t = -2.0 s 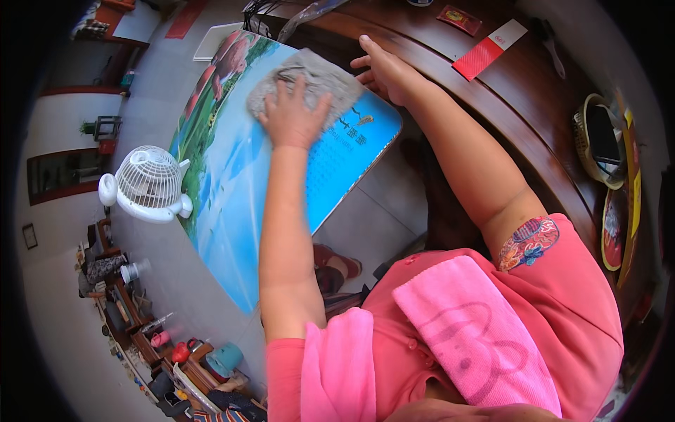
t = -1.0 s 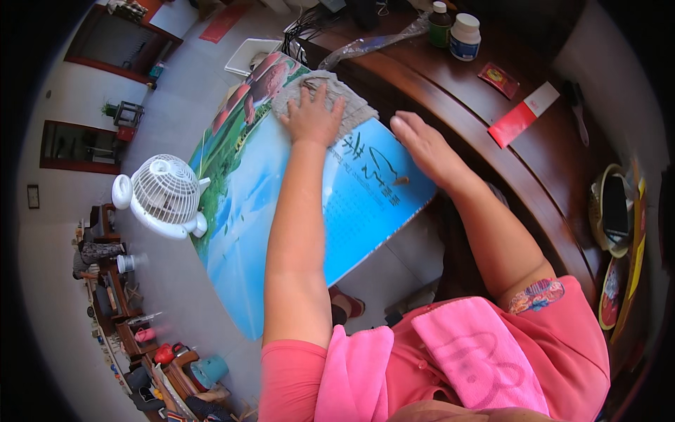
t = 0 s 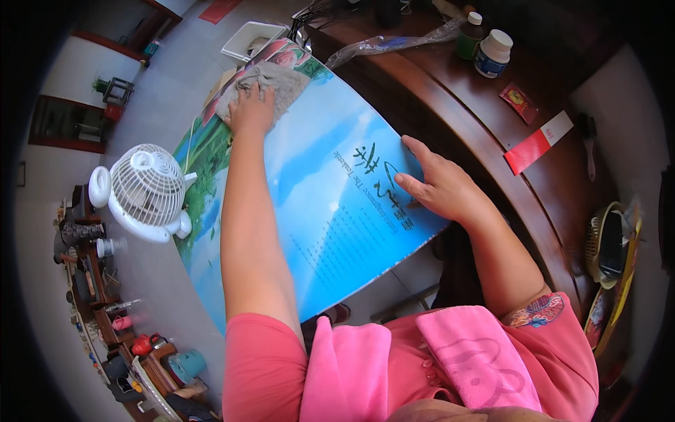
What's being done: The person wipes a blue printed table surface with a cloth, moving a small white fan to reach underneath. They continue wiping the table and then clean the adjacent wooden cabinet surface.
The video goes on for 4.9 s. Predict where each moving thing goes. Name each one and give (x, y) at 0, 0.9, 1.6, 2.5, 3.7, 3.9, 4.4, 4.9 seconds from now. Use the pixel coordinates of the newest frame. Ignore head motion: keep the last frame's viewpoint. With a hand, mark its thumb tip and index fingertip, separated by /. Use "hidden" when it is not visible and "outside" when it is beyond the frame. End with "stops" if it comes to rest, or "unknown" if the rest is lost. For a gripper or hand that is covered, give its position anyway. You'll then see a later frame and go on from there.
gray cleaning cloth: (263, 93) (264, 154) (227, 101) (301, 256) (265, 113) (298, 150) (334, 240) (337, 108)
left hand: (270, 90)/(254, 82) (276, 157)/(255, 138) (236, 97)/(219, 92) (318, 267)/(291, 240) (276, 111)/(256, 99) (313, 155)/(291, 131) (350, 251)/(331, 218) (356, 107)/(335, 84)
right hand: (400, 176)/(410, 143) (403, 161)/(408, 132) (408, 161)/(412, 134) (400, 146)/(403, 123) (401, 143)/(405, 128) (403, 133)/(400, 125) stops

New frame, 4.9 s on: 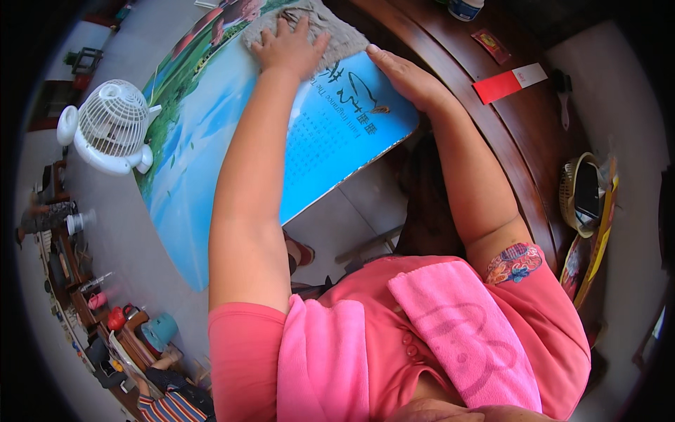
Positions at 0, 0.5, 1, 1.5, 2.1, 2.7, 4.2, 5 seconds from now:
gray cleaning cloth: (304, 36) (313, 55) (291, 166) (230, 98) (218, 86) (242, 187) (336, 98) (204, 215)
left hand: (323, 34)/(304, 15) (332, 60)/(313, 35) (316, 184)/(295, 149) (241, 100)/(220, 83) (229, 82)/(210, 74) (255, 191)/(229, 168) (358, 105)/(334, 70) (218, 218)/(190, 206)
right hand: (370, 49)/(366, 56) (377, 37)/(364, 50) (377, 39)/(369, 53) (374, 39)/(362, 55) (370, 43)/(372, 49) (374, 43)/(376, 53) (374, 38)/(365, 56) (378, 42)/(369, 57)

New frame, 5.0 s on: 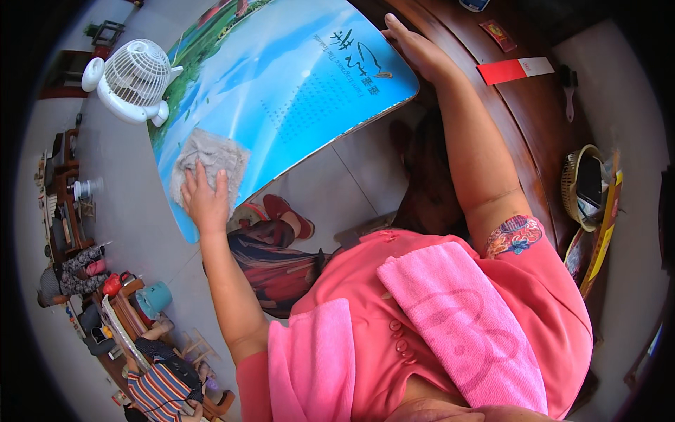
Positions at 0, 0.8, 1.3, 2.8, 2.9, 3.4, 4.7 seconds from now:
gray cleaning cloth: (210, 170) (366, 54) (267, 113) (267, 74) (268, 79) (269, 97) (268, 56)
left hand: (223, 173)/(198, 160) (393, 62)/(373, 30) (282, 126)/(259, 99) (284, 80)/(264, 57) (284, 88)/(265, 64) (232, 119)/(220, 119) (282, 50)/(256, 26)
right hand: (388, 20)/(381, 37) (399, 11)/(389, 27) (397, 19)/(382, 39) (385, 22)/(378, 39) (385, 22)/(379, 40) (384, 19)/(374, 37) (379, 26)/(373, 36)

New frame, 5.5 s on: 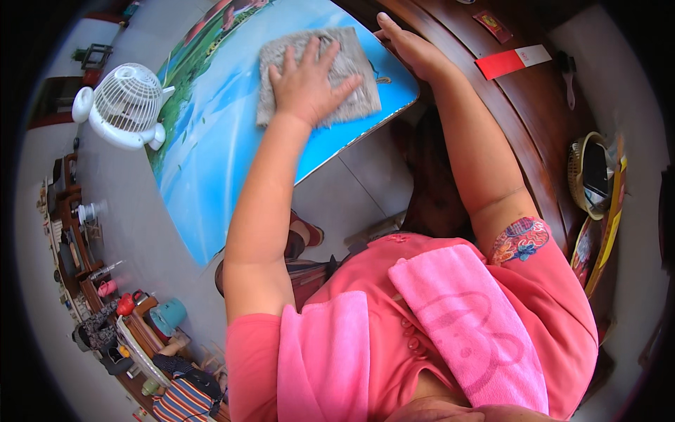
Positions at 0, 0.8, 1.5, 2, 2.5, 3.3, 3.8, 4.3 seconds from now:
gray cleaning cloth: (317, 78) (342, 65) (295, 106) (262, 140) (233, 105) (204, 56) (233, 110) (261, 133)
left hand: (356, 80)/(333, 43) (379, 66)/(369, 34) unknown
right hand: (376, 18)/(366, 40) (384, 12)/(370, 31) (372, 18)/(361, 38) (370, 21)/(364, 38) (371, 23)/(367, 37) (374, 28)/(373, 38) (368, 27)/(372, 33) (364, 30)/(367, 36)

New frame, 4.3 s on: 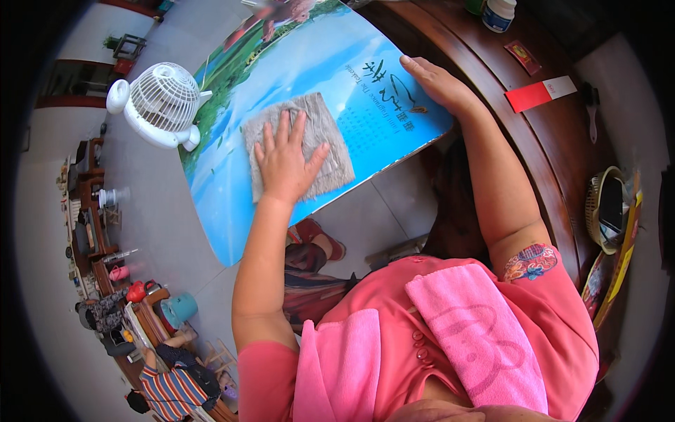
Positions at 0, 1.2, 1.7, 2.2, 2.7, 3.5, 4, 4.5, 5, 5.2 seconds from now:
gray cleaning cloth: (297, 148) (321, 96) (299, 177) (251, 95) (244, 88) (266, 209) (241, 133) (239, 98) (280, 159) (290, 172)
left hand: (326, 140)/(302, 109) (348, 96)/(329, 66) (330, 187)/(308, 149) (267, 87)/(247, 72) (261, 78)/(242, 66) (290, 209)/(261, 182) (260, 125)/(238, 107) (261, 82)/(237, 72) (303, 155)/(277, 127) (315, 171)/(288, 139)
right hand: (403, 57)/(404, 61) (406, 55)/(406, 62) (408, 56)/(411, 61) (405, 60)/(409, 65) (404, 58)/(410, 62) (407, 56)/(412, 59) (406, 59)/(413, 61) (404, 59)/(411, 61) (405, 55)/(406, 60) (413, 46)/(402, 62)

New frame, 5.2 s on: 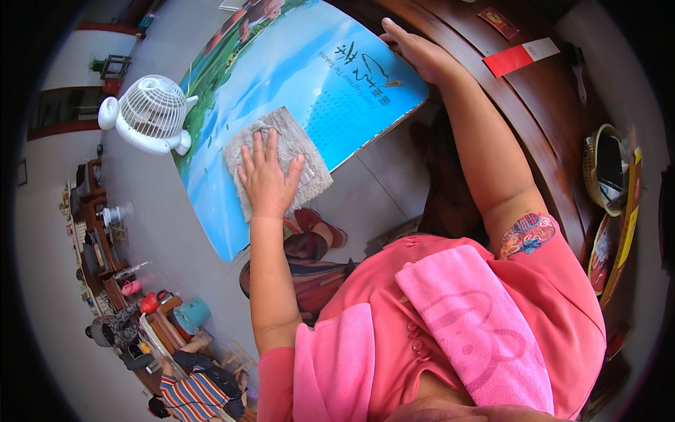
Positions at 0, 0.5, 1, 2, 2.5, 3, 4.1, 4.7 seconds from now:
gray cleaning cloth: (277, 161) (350, 89) (378, 73) (371, 86) (372, 79) (360, 106) (309, 29) (322, 80)
left hand: (301, 158)/(273, 130) (391, 87)/(369, 50) (420, 78)/(396, 39) (414, 89)/(379, 50) (416, 74)/(381, 38) (404, 114)/(375, 74) (333, 14)/(308, 2) (351, 67)/(322, 44)
right hand: (381, 24)/(375, 42) (403, 6)/(388, 24) (413, 5)/(402, 24) (412, 3)/(397, 22) (415, 6)/(402, 24) (419, 6)/(407, 25) (420, 7)/(404, 23) (397, 13)/(388, 33)

